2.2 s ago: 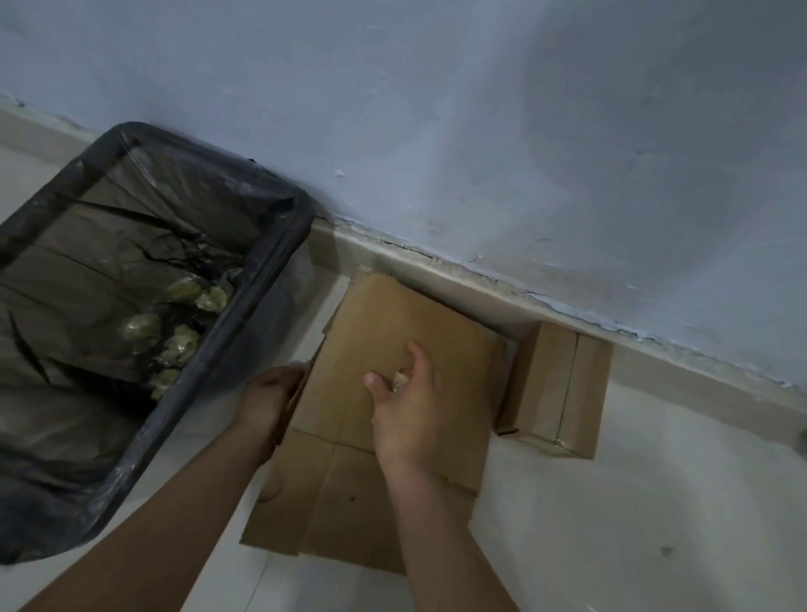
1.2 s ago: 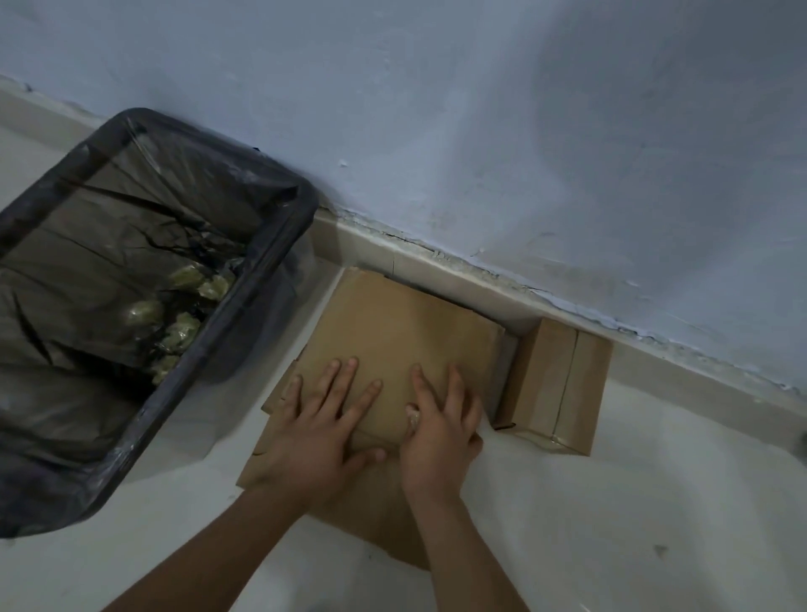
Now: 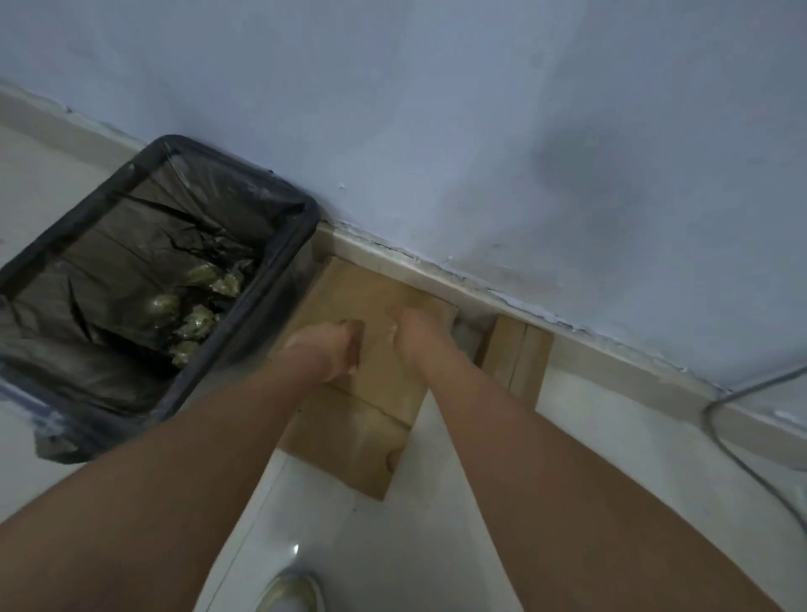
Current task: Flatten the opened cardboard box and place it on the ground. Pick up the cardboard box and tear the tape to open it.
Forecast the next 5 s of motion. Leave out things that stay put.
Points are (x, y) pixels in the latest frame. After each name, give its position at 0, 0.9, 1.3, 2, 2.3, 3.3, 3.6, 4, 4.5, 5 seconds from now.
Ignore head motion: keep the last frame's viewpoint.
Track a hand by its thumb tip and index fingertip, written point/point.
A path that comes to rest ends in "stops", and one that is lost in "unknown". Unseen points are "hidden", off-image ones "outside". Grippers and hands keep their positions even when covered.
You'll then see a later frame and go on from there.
small brown cardboard box: (517, 360) (517, 360) (517, 360) (517, 360) (517, 360) (517, 360) (517, 360) (517, 360) (520, 383) (711, 304)
crumpled ball of tape: hidden (531, 154) (343, 87) (128, 228) hidden hidden hidden hidden hidden hidden
left hand: (354, 363)/(357, 332) (540, 136)/(597, 160) (392, 67)/(333, 39) (108, 224)/(98, 215) (136, 207)/(138, 237) (316, 200)/(306, 182) (501, 303)/(489, 262) (529, 377)/(493, 344) (512, 330)/(527, 370) outside/(804, 253)
right hand: (395, 323)/(391, 320) (564, 159)/(543, 44) (592, 175)/(603, 84) (640, 253)/(633, 288) (602, 258)/(580, 280) (681, 289)/(637, 260) (705, 343)/(670, 321) (594, 389)/(588, 366) (547, 365)/(550, 373) outside/(727, 318)

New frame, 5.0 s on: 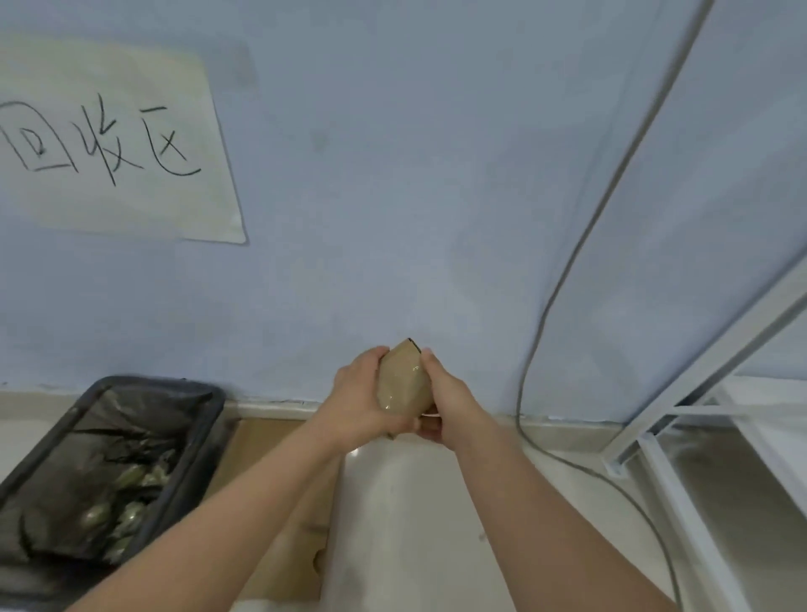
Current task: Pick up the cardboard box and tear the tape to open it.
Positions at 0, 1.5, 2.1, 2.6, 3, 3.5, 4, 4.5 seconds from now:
small brown cardboard box: (403, 379) (416, 342) (404, 400) (413, 413) (415, 408) (410, 398) (412, 355) (423, 350)
clear packing tape strips: hidden hidden hidden hidden hidden hidden (468, 326) (398, 370)
left hand: (423, 424)/(396, 355) (404, 404)/(420, 279) (409, 433)/(428, 326) (419, 441)/(436, 338) (420, 435)/(438, 330) (412, 435)/(431, 329) (411, 411)/(418, 294) (413, 411)/(414, 311)
right hand: (420, 350)/(404, 383) (451, 330)/(432, 302) (450, 366)/(398, 342) (449, 354)/(432, 361) (458, 344)/(428, 350) (430, 349)/(429, 354) (525, 263)/(498, 262) (400, 352)/(449, 334)

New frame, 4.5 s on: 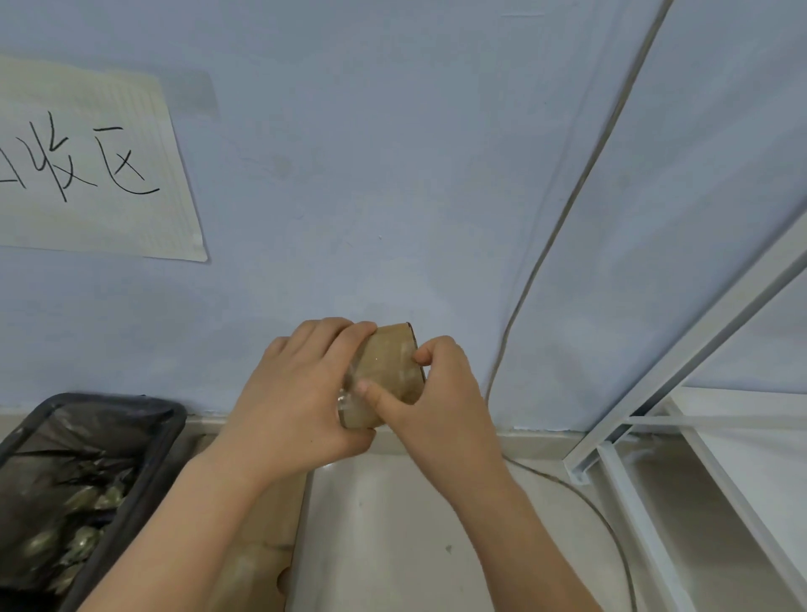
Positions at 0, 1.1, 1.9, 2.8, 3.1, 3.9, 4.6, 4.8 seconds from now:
small brown cardboard box: (382, 374) (410, 377) (395, 357) (406, 379) (399, 363) (390, 339) (366, 376) (367, 380)
clear packing tape strips: (353, 397) (493, 353) (445, 345) (443, 367) (439, 359) (468, 347) (443, 371) (441, 368)
left hand: (368, 437)/(372, 336) (406, 428)/(393, 324) (372, 414)/(374, 314) (390, 423)/(391, 329) (385, 412)/(369, 312) (385, 408)/(370, 287) (381, 426)/(372, 302) (382, 426)/(375, 304)
right hand: (355, 380)/(405, 360) (532, 345)/(528, 338) (438, 349)/(460, 371) (443, 323)/(423, 321) (451, 336)/(454, 345) (431, 332)/(428, 334) (371, 372)/(388, 352) (372, 365)/(397, 354)

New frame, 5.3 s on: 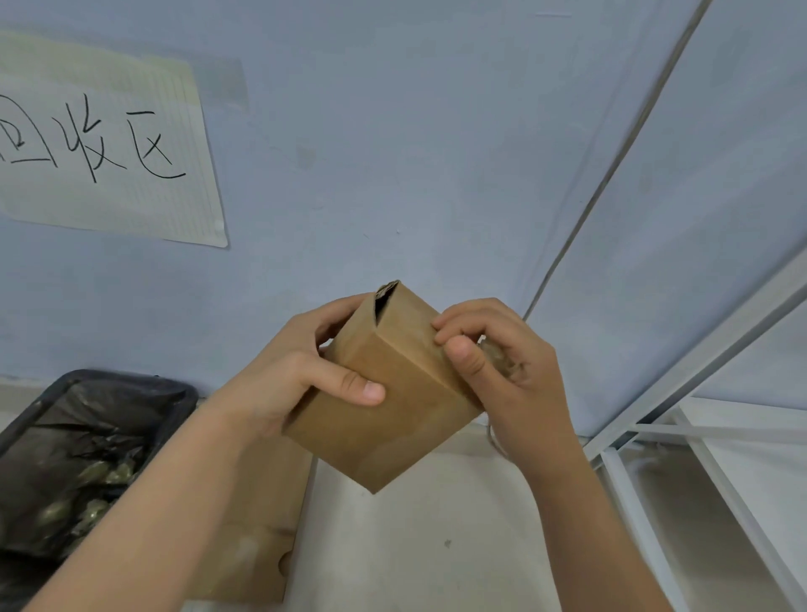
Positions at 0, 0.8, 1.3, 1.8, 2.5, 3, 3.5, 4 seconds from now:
small brown cardboard box: (385, 387) (392, 412) (389, 409) (387, 407) (393, 397) (391, 399) (388, 393) (380, 390)
clear packing tape strips: (499, 358) (474, 353) (465, 350) (461, 352) (479, 355) (468, 357) (466, 354) (460, 353)
left hand: (381, 407)/(405, 321) (381, 419)/(427, 347) (381, 413)/(423, 348) (385, 412)/(420, 341) (396, 413)/(422, 325) (392, 423)/(417, 324) (391, 417)/(418, 321) (385, 413)/(412, 317)
right hand: (443, 330)/(436, 343) (462, 356)/(441, 362) (461, 350)/(425, 347) (458, 351)/(420, 339) (468, 352)/(427, 336) (464, 355)/(432, 358) (469, 353)/(430, 347) (461, 351)/(416, 336)

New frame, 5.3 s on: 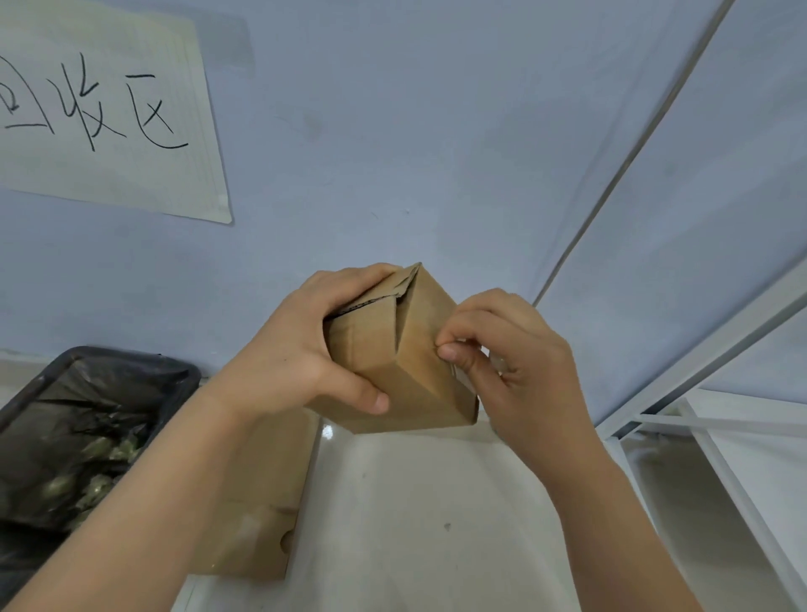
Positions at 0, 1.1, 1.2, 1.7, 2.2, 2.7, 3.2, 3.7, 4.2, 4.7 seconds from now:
small brown cardboard box: (397, 353) (403, 309) (402, 306) (437, 316) (446, 367) (454, 367) (436, 347) (420, 362) (441, 333) (436, 330)
clear packing tape strips: (492, 362) (509, 337) (517, 350) (539, 344) (498, 342) (599, 356) (522, 339) (439, 354) (546, 347) (565, 343)
left hand: (388, 418)/(418, 275) (395, 386)/(404, 237) (395, 384)/(413, 245) (425, 393)/(410, 260) (472, 420)/(436, 249) (427, 435)/(425, 311) (377, 395)/(404, 295) (389, 458)/(374, 356) (400, 382)/(398, 295) (386, 366)/(401, 276)
right hand: (442, 332)/(439, 348) (523, 296)/(490, 308) (517, 273)/(490, 288) (552, 300)/(533, 300) (516, 301)/(509, 322) (617, 325)/(599, 316) (474, 335)/(498, 336) (427, 353)/(441, 364) (544, 338)/(553, 333) (550, 319)/(529, 320)

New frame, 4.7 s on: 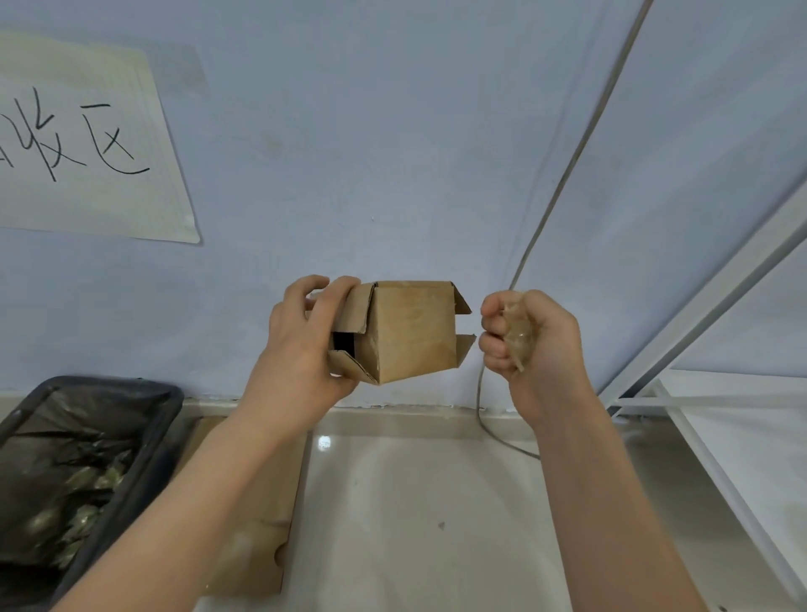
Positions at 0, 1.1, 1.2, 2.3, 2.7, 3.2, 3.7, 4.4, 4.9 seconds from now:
small brown cardboard box: (401, 332) (392, 331) (391, 319) (374, 288) (348, 328) (380, 349) (390, 347) (355, 334) (307, 344)
clear packing tape strips: (518, 336) (476, 353) (477, 346) (495, 340) (482, 340) (468, 341) (499, 315) hidden hidden
left hand: (357, 371)/(362, 283) (342, 364)/(368, 275) (341, 348)/(347, 257) (222, 230)/(302, 260) (297, 313)/(296, 308) (360, 361)/(317, 317) (345, 308)/(320, 291) (321, 308)/(310, 275) (266, 313)/(252, 288)
right hand: (503, 314)/(484, 316) (444, 352)/(421, 329) (442, 347)/(423, 326) (468, 358)/(461, 353) (466, 373)/(415, 387) (428, 349)/(433, 345) (444, 304)/(464, 308) (399, 335)/(404, 328) (340, 339)/(342, 339)

